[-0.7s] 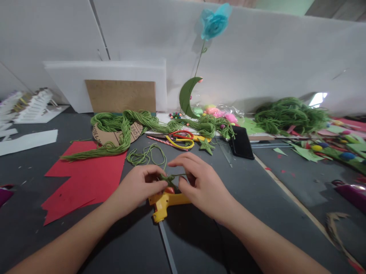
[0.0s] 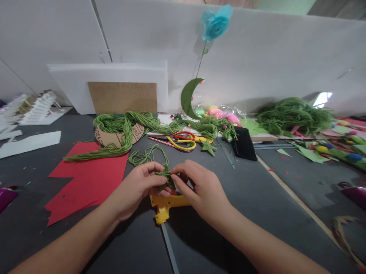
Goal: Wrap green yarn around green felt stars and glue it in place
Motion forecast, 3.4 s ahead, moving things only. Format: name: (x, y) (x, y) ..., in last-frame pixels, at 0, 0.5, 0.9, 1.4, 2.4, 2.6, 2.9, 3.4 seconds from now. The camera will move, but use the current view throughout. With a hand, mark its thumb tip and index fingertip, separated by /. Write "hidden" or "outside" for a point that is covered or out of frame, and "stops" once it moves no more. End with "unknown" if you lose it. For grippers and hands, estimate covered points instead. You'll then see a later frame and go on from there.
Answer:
green yarn-wrapped star: (168, 177) (168, 183) (171, 176) (154, 156) (179, 163) (178, 172) (163, 156) (152, 145)
left hand: (170, 178)/(166, 174) (171, 178)/(168, 178) (170, 175)/(169, 176) (156, 158)/(150, 156) (179, 165)/(178, 167) (182, 170)/(178, 174) (164, 156)/(160, 158) (149, 148)/(145, 147)
right hand: (174, 176)/(171, 178) (173, 178)/(170, 180) (178, 174)/(176, 173) (183, 170)/(172, 172) (184, 162)/(183, 171) (178, 167)/(187, 174) (187, 165)/(187, 167) (184, 207)/(171, 201)

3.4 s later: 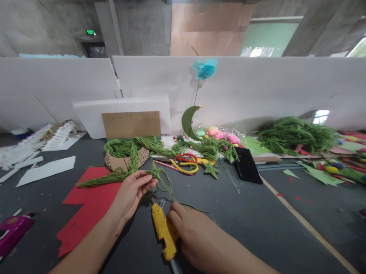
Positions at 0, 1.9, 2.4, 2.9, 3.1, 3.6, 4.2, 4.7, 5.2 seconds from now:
green yarn-wrapped star: (155, 173) (159, 176) (159, 176) (158, 175) (158, 175) (146, 167) (170, 188) (172, 193) (173, 195)
yellow hot glue gun: (165, 230) hidden hidden (191, 197) (188, 198) (180, 212) (166, 241) stops
left hand: (152, 177)/(149, 175) (158, 179)/(155, 178) (158, 179)/(155, 178) (156, 177)/(152, 175) (156, 177)/(153, 176) (145, 172)/(142, 172) (168, 190)/(164, 189) (171, 195)/(166, 193) (173, 200)/(169, 193)

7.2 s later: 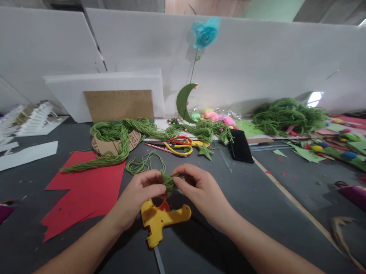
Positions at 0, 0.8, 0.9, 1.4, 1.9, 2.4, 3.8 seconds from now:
left hand: (167, 187)/(166, 188) (164, 183)/(163, 180) (164, 185)/(163, 180) (168, 186)/(167, 182) (165, 186)/(168, 182) (164, 179)/(166, 178) (166, 176)/(166, 179)
right hand: (177, 179)/(172, 180) (174, 182)/(172, 184) (174, 183)/(172, 186) (172, 185)/(171, 188) (173, 185)/(169, 186) (172, 186)/(168, 184) (177, 179)/(172, 179)

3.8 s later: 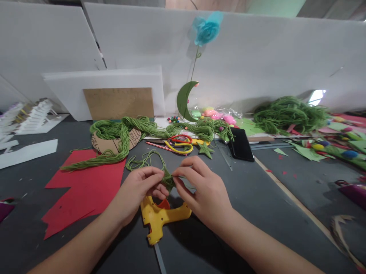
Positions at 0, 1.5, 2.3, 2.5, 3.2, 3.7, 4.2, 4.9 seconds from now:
left hand: (167, 175)/(167, 178) (172, 185)/(170, 179) (170, 183)/(170, 181) (165, 172)/(167, 182) (169, 181)/(168, 181) (174, 190)/(167, 181) (170, 181)/(168, 180) (171, 183)/(167, 178)
right hand: (178, 177)/(173, 177) (175, 176)/(175, 180) (174, 182)/(177, 185) (173, 182)/(176, 186) (179, 177)/(176, 179) (181, 179)/(177, 182) (180, 179)/(173, 175) (178, 180)/(174, 182)

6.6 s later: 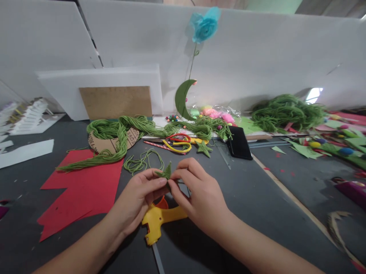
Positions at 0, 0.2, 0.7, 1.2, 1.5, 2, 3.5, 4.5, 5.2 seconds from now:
left hand: (168, 180)/(167, 176) (169, 179)/(168, 177) (167, 178)/(165, 180) (162, 171)/(165, 177) (168, 177)/(166, 182) (151, 162)/(159, 169) (163, 170)/(160, 175) (166, 177)/(161, 179) (170, 182)/(167, 179)
right hand: (174, 181)/(171, 182) (174, 182)/(170, 181) (173, 183)/(169, 184) (173, 174)/(173, 178) (171, 177)/(171, 181) (173, 174)/(174, 176) (193, 165)/(198, 179) (173, 174)/(171, 170) (173, 176)/(171, 176)

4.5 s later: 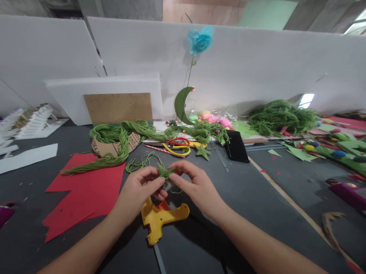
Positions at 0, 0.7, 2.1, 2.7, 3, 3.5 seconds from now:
green yarn-wrapped star: (165, 175) (164, 177) (164, 175) (161, 176) (146, 161) (131, 157)
left hand: (166, 178)/(162, 180) (170, 183)/(167, 180) (167, 180)/(164, 181) (166, 179)/(163, 178) (150, 165)/(148, 164) (138, 156)/(136, 161)
right hand: (172, 176)/(171, 171) (173, 178)/(171, 178) (174, 182)/(171, 185) (172, 183)/(166, 179) (179, 171)/(176, 158) (165, 226)/(156, 215)

